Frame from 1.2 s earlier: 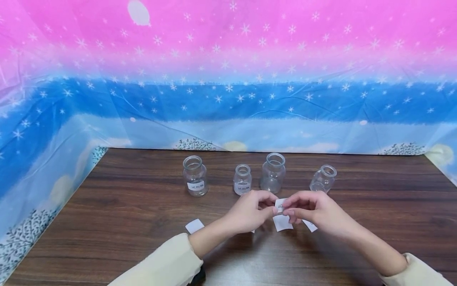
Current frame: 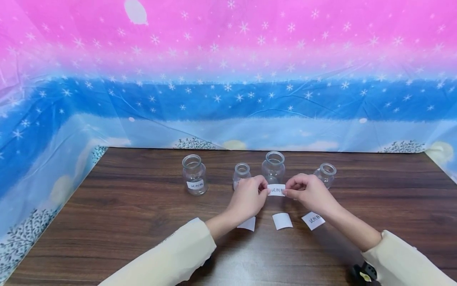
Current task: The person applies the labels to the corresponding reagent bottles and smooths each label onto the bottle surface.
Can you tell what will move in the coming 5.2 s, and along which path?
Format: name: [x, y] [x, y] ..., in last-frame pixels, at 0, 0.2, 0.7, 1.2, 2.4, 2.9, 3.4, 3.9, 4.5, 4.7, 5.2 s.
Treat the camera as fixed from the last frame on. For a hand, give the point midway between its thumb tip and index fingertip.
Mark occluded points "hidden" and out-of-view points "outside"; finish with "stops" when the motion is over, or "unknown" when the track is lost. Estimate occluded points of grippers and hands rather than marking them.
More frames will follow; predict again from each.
left hand: [262, 187] [262, 185] [261, 183] [261, 181] [260, 173] stops
right hand: [278, 189] [276, 188] [274, 186] [275, 184] [276, 183] [277, 178] stops

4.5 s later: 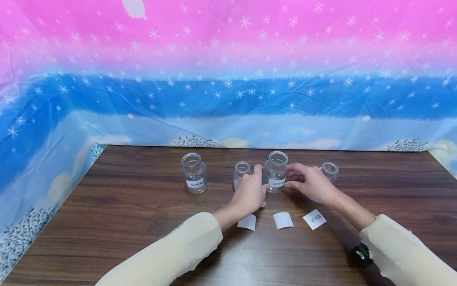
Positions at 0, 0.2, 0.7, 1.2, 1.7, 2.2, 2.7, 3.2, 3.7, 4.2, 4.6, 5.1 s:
white printed label: [314, 219] [314, 219] [314, 219] [314, 219] [314, 219] [314, 219] [314, 219] [314, 219] [315, 221] [317, 221] [318, 222] [324, 213]
left hand: [260, 175] [260, 175] [261, 174] [262, 174] [262, 174] [261, 178] [281, 205] [304, 215] [302, 219] [302, 220] [302, 215] [306, 209]
right hand: [278, 177] [278, 177] [278, 174] [279, 173] [278, 174] [278, 180] [304, 206] [309, 214] [311, 217] [311, 217] [312, 216] [319, 208]

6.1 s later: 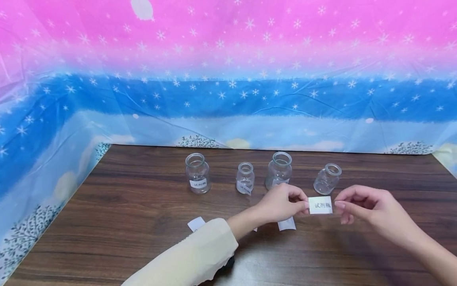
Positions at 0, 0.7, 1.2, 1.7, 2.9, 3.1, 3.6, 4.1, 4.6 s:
white printed label: [321, 205] [320, 212] [322, 215] [338, 220] [323, 201] [325, 201] [327, 202] [328, 201] [331, 192]
white label backing paper: hidden hidden [320, 215] [318, 219] [315, 228] stops
left hand: [301, 204] [309, 211] [310, 212] [298, 215] [314, 200] [313, 199] [312, 199] [313, 195] [313, 187]
right hand: [326, 201] [313, 210] [313, 212] [337, 217] [319, 201] [321, 200] [325, 201] [326, 203] [327, 192]

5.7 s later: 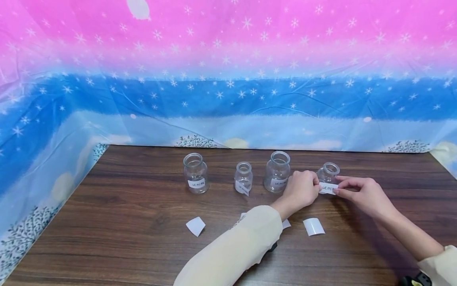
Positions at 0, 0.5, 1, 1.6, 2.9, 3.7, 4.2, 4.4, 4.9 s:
right hand: [324, 188] [325, 188] [325, 186] [324, 180] [326, 181] [331, 179] stops

